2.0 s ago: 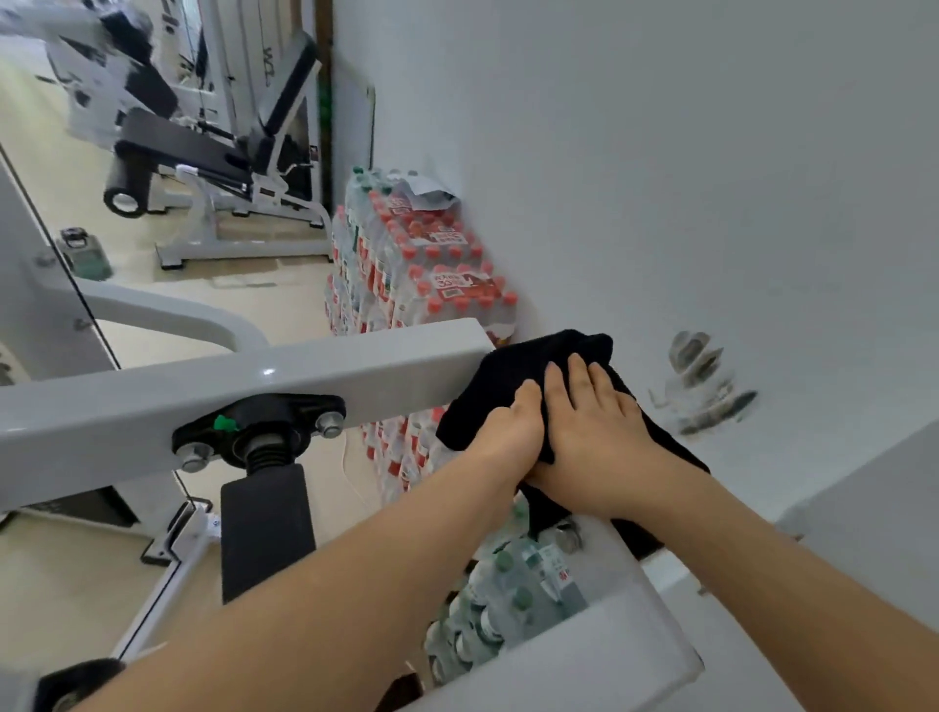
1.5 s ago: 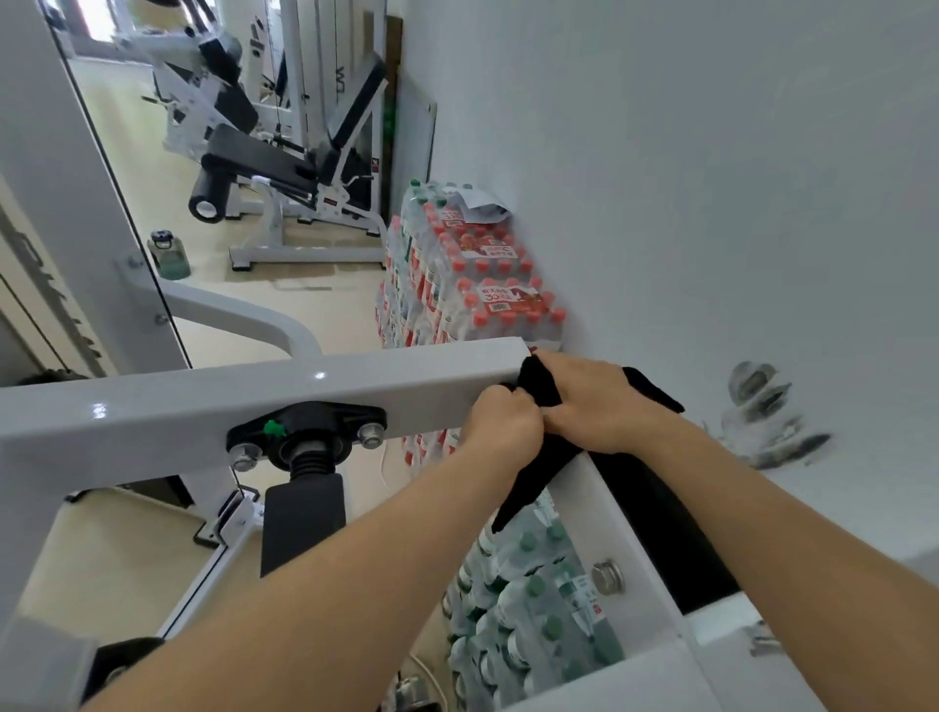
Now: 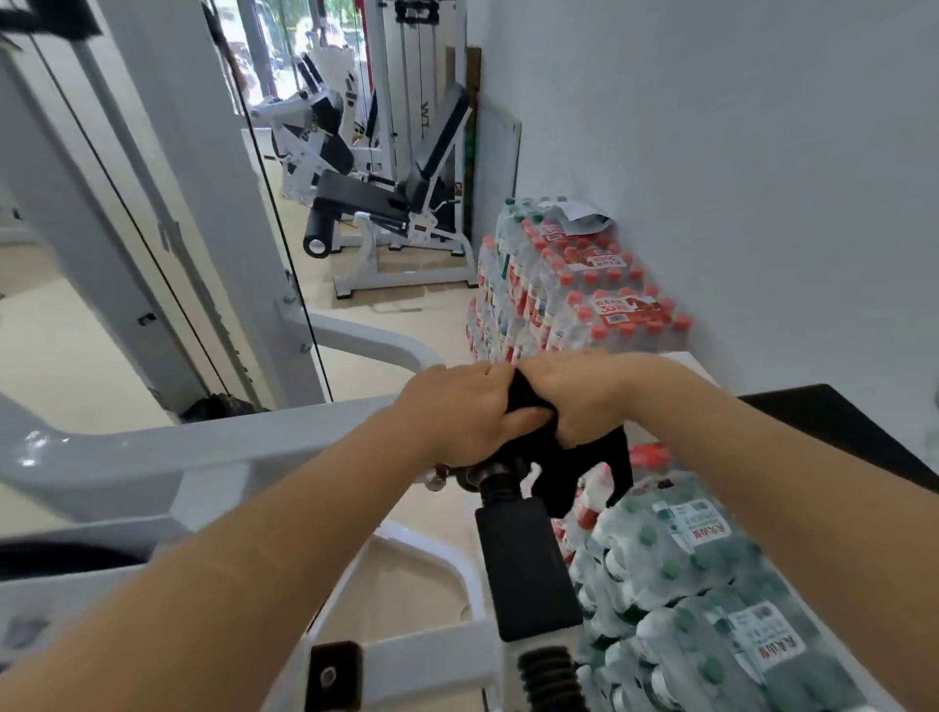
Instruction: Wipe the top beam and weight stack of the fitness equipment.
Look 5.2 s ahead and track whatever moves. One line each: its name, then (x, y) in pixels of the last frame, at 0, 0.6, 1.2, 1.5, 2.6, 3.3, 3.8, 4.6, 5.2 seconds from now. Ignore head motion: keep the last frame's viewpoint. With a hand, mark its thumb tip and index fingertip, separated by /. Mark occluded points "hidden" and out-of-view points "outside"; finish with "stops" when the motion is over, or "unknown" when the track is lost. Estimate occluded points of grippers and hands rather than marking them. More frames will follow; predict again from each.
black cleaning cloth: (555, 445) (375, 482) (379, 462) (541, 433) (679, 426) (783, 501) (750, 502) outside outside
left hand: (547, 405)/(510, 386) (380, 472)/(365, 405) (397, 454)/(394, 435) (587, 404)/(570, 388) (671, 425)/(677, 342) (802, 519)/(791, 433) (749, 486)/(773, 489) outside outside
right hand: (546, 435)/(521, 394) (368, 467)/(378, 388) (383, 467)/(381, 406) (565, 407)/(534, 383) (697, 414)/(691, 334) (765, 540)/(766, 431) (761, 493)/(728, 396) outside outside

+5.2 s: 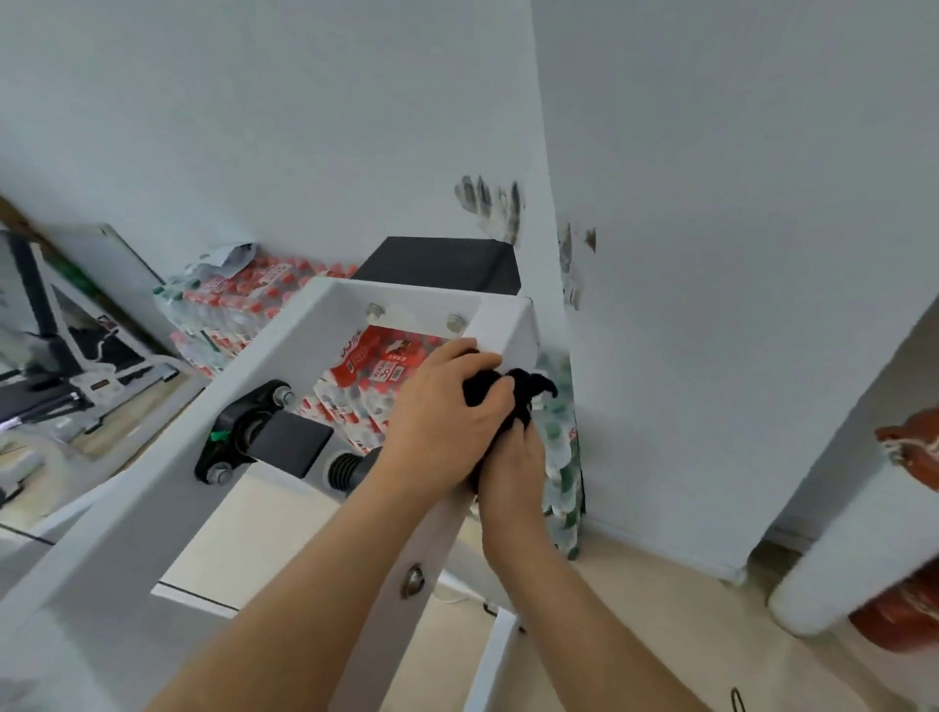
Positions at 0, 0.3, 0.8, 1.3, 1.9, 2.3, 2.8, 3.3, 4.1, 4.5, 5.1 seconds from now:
black cleaning cloth: (514, 396) (521, 344) (516, 320) (507, 345) (378, 648) (324, 632) outside outside outside outside outside
left hand: (506, 372)/(504, 348) (478, 332)/(478, 341) (494, 328)/(469, 293) (500, 376)/(462, 315) (356, 698)/(284, 587) outside/(270, 599) outside outside outside outside outside
right hand: (493, 408)/(485, 383) (531, 329)/(492, 353) (495, 293)/(490, 334) (516, 373)/(484, 382) (374, 560)/(447, 493) (309, 681)/(361, 544) outside/(95, 661) outside/(121, 690) outside outside outside

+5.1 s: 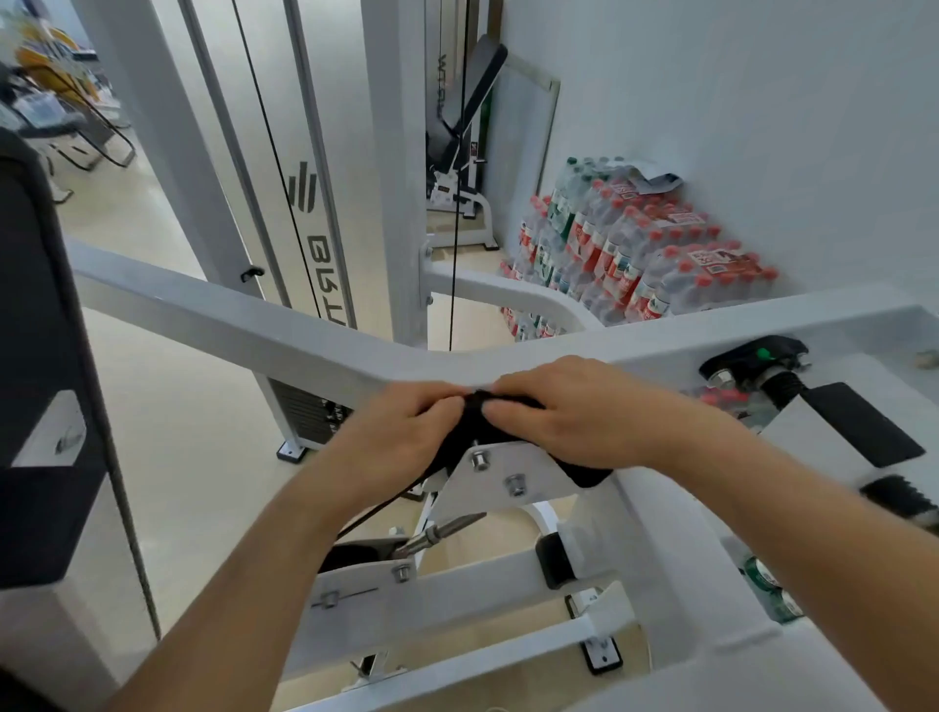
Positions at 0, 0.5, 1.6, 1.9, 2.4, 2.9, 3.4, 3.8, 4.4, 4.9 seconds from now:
black cleaning cloth: (491, 426) (512, 428) (610, 357) (604, 379) (690, 469) (674, 472) (760, 587) (703, 526) (696, 526) (593, 512)
left hand: (467, 394)/(500, 407) (478, 400)/(480, 443) (553, 349)/(539, 376) (611, 357)/(584, 376) (653, 448)/(643, 450) (697, 482)/(674, 463) (757, 579)/(794, 560) (709, 497)/(682, 477) (704, 502)/(691, 483) (548, 559)/(553, 569)
right hand: (477, 404)/(484, 424) (474, 399)/(502, 436) (628, 333)/(619, 346) (599, 362)/(599, 404) (680, 444)/(679, 460) (609, 351)/(585, 380) (697, 503)/(665, 557) (634, 405)/(628, 475) (619, 415)/(613, 481) (654, 574)/(648, 574)

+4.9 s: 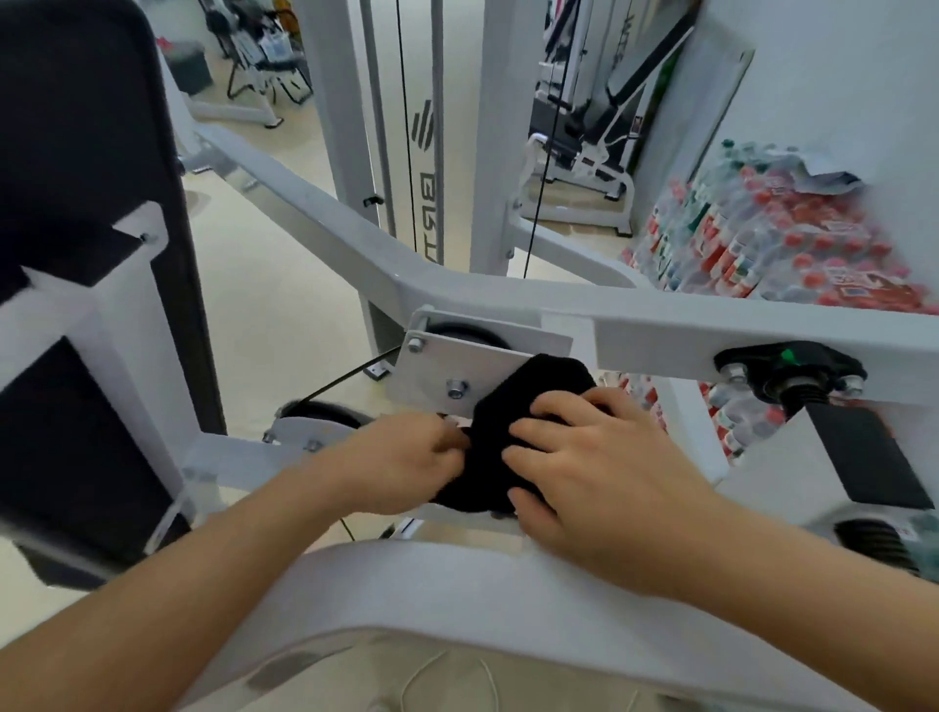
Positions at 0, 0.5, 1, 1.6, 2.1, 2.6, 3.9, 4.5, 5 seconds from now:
black cleaning cloth: (506, 429) (535, 447) (470, 444) (420, 468) (241, 445) (350, 467) (277, 402) (309, 421) (291, 420)
left hand: (455, 454)/(465, 472) (536, 390)/(571, 438) (450, 432)/(436, 448) (394, 526)/(423, 486) (192, 537)/(222, 470) (343, 506)/(357, 500) (270, 413)/(294, 384) (369, 399)/(353, 409) (347, 389)/(329, 403)
right hand: (515, 481)/(533, 496) (531, 450)/(508, 407) (508, 448)/(512, 470) (429, 552)/(447, 527) (273, 506)/(252, 462) (396, 503)/(409, 507) (339, 451)/(309, 429) (371, 444)/(378, 446) (365, 360)/(369, 367)

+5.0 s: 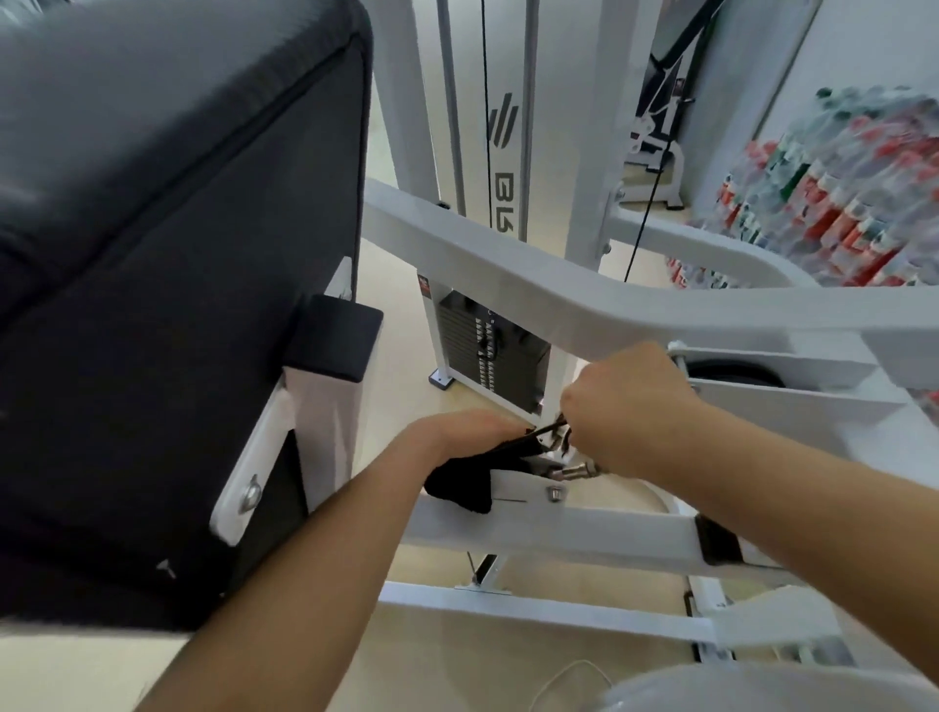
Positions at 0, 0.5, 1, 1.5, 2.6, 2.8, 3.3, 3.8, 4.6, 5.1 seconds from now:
black cleaning cloth: (469, 474) (437, 505) (550, 540) (410, 550) (640, 561) (681, 565) (919, 564) outside outside outside
left hand: (520, 432)/(511, 452) (427, 471)/(445, 464) (533, 541)/(501, 524) (409, 584)/(408, 529) (609, 600)/(642, 525) (657, 567)/(680, 510) outside outside outside unknown
right hand: (581, 409)/(588, 417) (518, 475)/(496, 467) (596, 517)/(572, 514) (533, 562)/(496, 555) outside/(890, 492) outside outside outside outside unknown

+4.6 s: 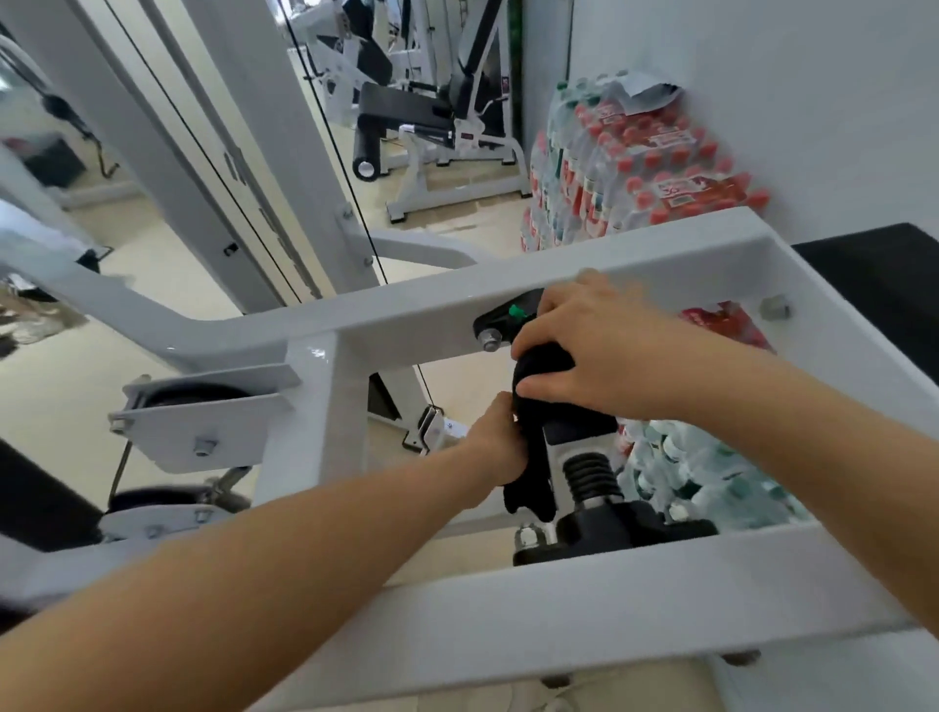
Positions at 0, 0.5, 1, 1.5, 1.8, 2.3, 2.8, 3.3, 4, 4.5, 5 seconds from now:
black cleaning cloth: (537, 426) (509, 464) (489, 491) (467, 489) (555, 372) (618, 442) (601, 411) (581, 593) (863, 509) outside (883, 530)

